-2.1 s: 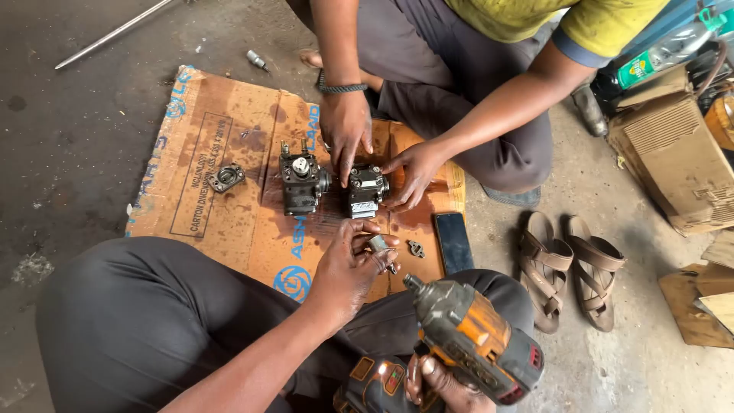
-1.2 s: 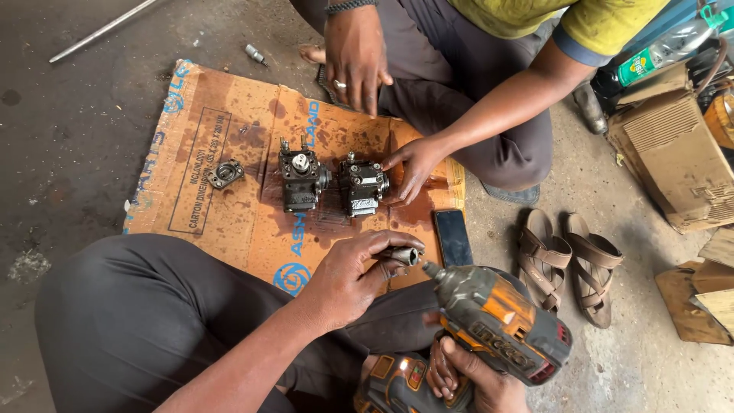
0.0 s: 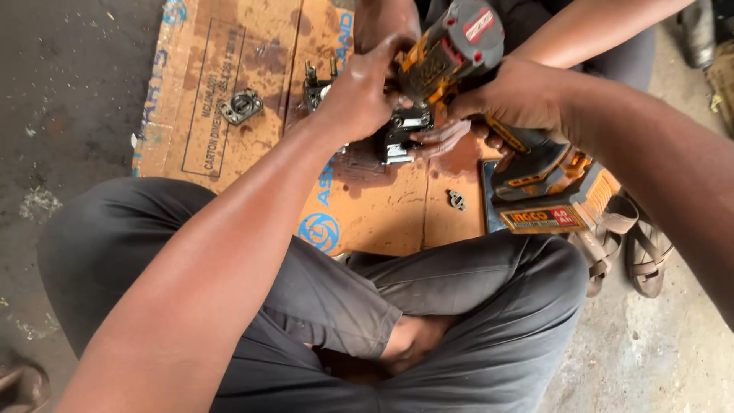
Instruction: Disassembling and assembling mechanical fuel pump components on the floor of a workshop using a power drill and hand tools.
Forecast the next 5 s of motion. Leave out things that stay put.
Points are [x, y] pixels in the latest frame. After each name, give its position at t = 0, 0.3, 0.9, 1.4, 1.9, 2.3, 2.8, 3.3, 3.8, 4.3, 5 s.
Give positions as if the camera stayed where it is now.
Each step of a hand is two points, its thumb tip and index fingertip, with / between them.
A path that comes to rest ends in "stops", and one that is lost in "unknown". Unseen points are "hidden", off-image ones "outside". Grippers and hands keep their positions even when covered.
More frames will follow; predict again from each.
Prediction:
orange and black cordless impact wrench: [499, 109] [500, 109] [498, 110] [497, 111] [524, 109] [542, 135] [547, 134] [558, 127] [552, 126] [556, 115] [531, 126]
left hand: [399, 92]/[410, 44] [401, 91]/[407, 47] [402, 96]/[407, 41] [403, 97]/[406, 43] [417, 87]/[427, 39] [438, 104]/[456, 64] [435, 108]/[456, 62] [438, 92]/[448, 59] [436, 92]/[443, 63] [438, 91]/[442, 63] [415, 106]/[424, 67]
right hand: [450, 117]/[457, 121] [446, 111]/[450, 112] [440, 114]/[450, 114] [439, 114]/[453, 118] [471, 123]/[479, 114] [489, 134]/[495, 134] [487, 139]/[499, 134] [495, 126]/[503, 121] [487, 119]/[495, 122] [487, 124]/[501, 128] [466, 131]/[491, 138]

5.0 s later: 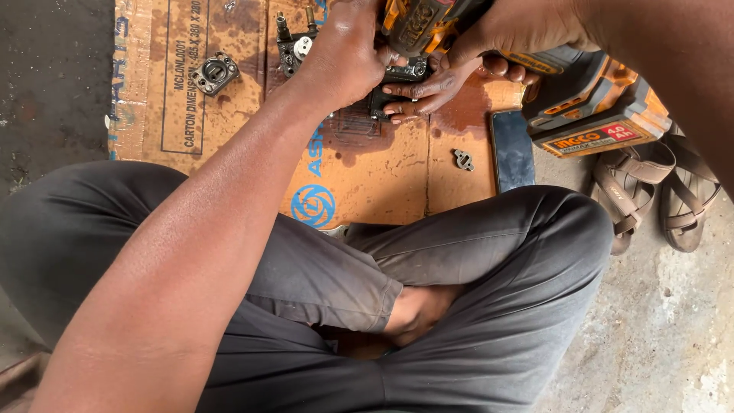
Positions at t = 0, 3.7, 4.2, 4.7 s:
orange and black cordless impact wrench: [528, 57] hidden [632, 192] [606, 197]
dark metal pump cover with bolt holes: [214, 72] [214, 72] [233, 82] [249, 90]
left hand: [399, 51]/[402, 0] [375, 87]/[389, 62] [298, 84]/[290, 73] [246, 95]/[233, 60]

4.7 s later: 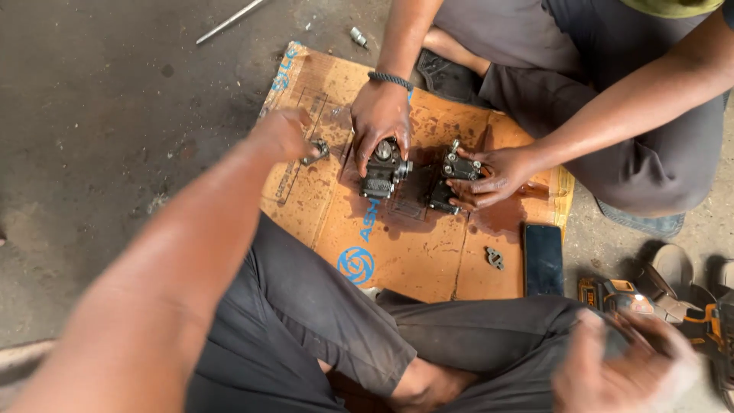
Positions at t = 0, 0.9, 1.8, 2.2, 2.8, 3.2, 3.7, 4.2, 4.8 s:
dark metal pump cover with bolt holes: [314, 151] [338, 175] [345, 93] [352, 95] [356, 97] [362, 100] [374, 106] [366, 85] [370, 119]
left hand: [312, 155]/[310, 128] [335, 193]/[334, 161] [352, 128]/[350, 92] [356, 129]/[353, 94] [361, 136]/[361, 98] [367, 135]/[367, 99] [382, 139]/[380, 122] [369, 109]/[362, 105] [372, 113]/[381, 130]
right hand: [591, 317]/[649, 325] [394, 214]/[398, 192] [396, 171]/[407, 158] [375, 164]/[397, 139] [386, 170]/[396, 138] [390, 168]/[398, 134] [396, 152]/[407, 117] [377, 166]/[385, 138] [392, 160]/[400, 122]

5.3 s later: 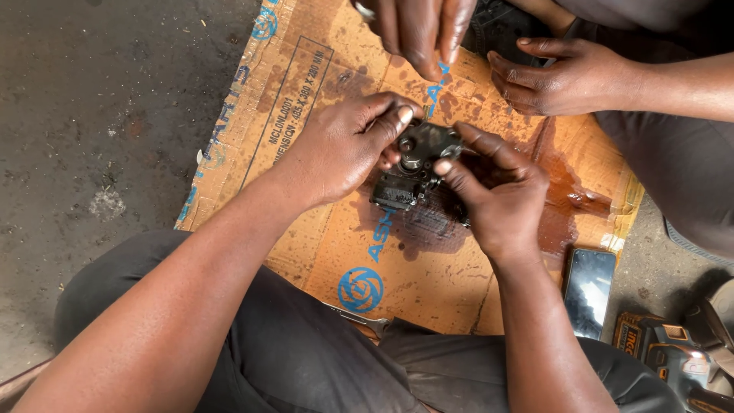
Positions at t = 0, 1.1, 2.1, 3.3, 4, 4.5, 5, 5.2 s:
dark metal pump cover with bolt holes: [429, 145] [436, 142] [430, 142] [417, 155] [416, 157] [422, 161] stops
left hand: [407, 115]/[415, 117] [412, 158]/[425, 104] [404, 148]/[418, 118] [390, 165]/[405, 136] [392, 169]/[413, 131] [401, 171]/[421, 139] [393, 156]/[415, 138] [402, 152]/[410, 142]
right hand: [439, 169]/[458, 129] [451, 167]/[471, 131] [450, 165]/[460, 138] [430, 182]/[442, 149] [428, 183]/[441, 151] [429, 185]/[444, 146] [427, 181]/[440, 143] [425, 179]/[435, 148]

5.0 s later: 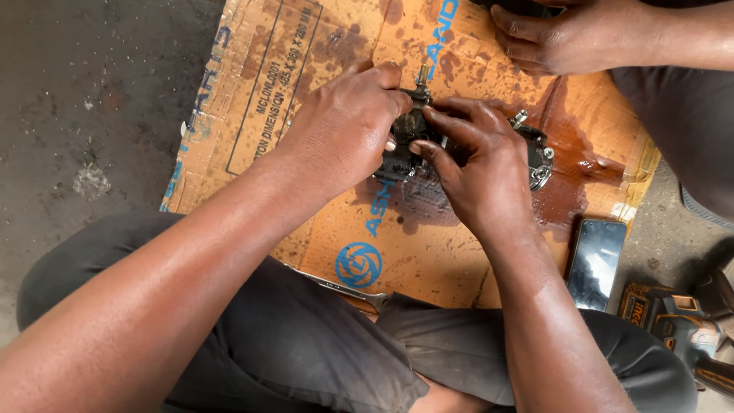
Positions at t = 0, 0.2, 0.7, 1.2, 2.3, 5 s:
dark metal pump cover with bolt holes: [411, 124] [415, 125] [420, 136] [415, 134] hidden [405, 123]
left hand: [380, 125]/[402, 104] [389, 120]/[397, 109] [390, 112]/[391, 114] [378, 128]/[380, 122] [399, 141]/[395, 109] [373, 150]/[390, 110]
right hand: [416, 149]/[427, 108] [414, 148]/[423, 113] [550, 147]/[560, 118] [587, 227]/[591, 217] [270, 161]/[268, 124] unknown

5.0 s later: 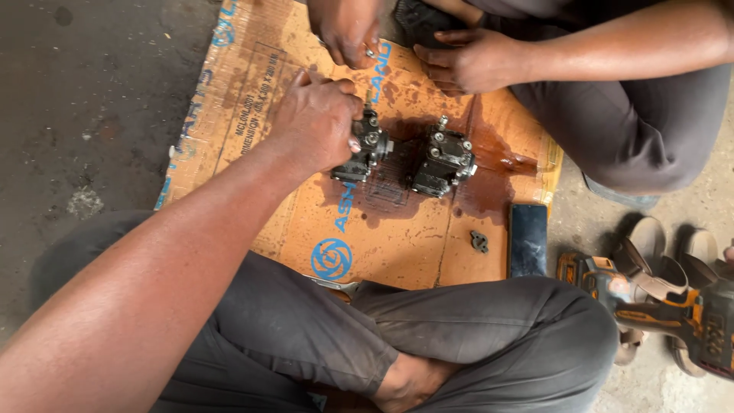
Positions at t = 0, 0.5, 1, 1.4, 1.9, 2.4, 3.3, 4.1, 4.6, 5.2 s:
orange and black cordless impact wrench: [659, 314] [659, 314] [659, 314] [660, 322] [541, 277] stops
steel socket bit: outside outside outside [606, 257] [468, 268] [455, 237] [377, 114] [381, 102] [385, 102] hidden
left hand: [340, 153]/[352, 119] [353, 146]/[359, 119] [349, 145]/[358, 119] [353, 151]/[361, 124] [351, 145]/[360, 120] [349, 135]/[356, 122] [342, 126]/[355, 116] [350, 129]/[361, 113] [351, 131]/[360, 116] [344, 128]/[357, 109]

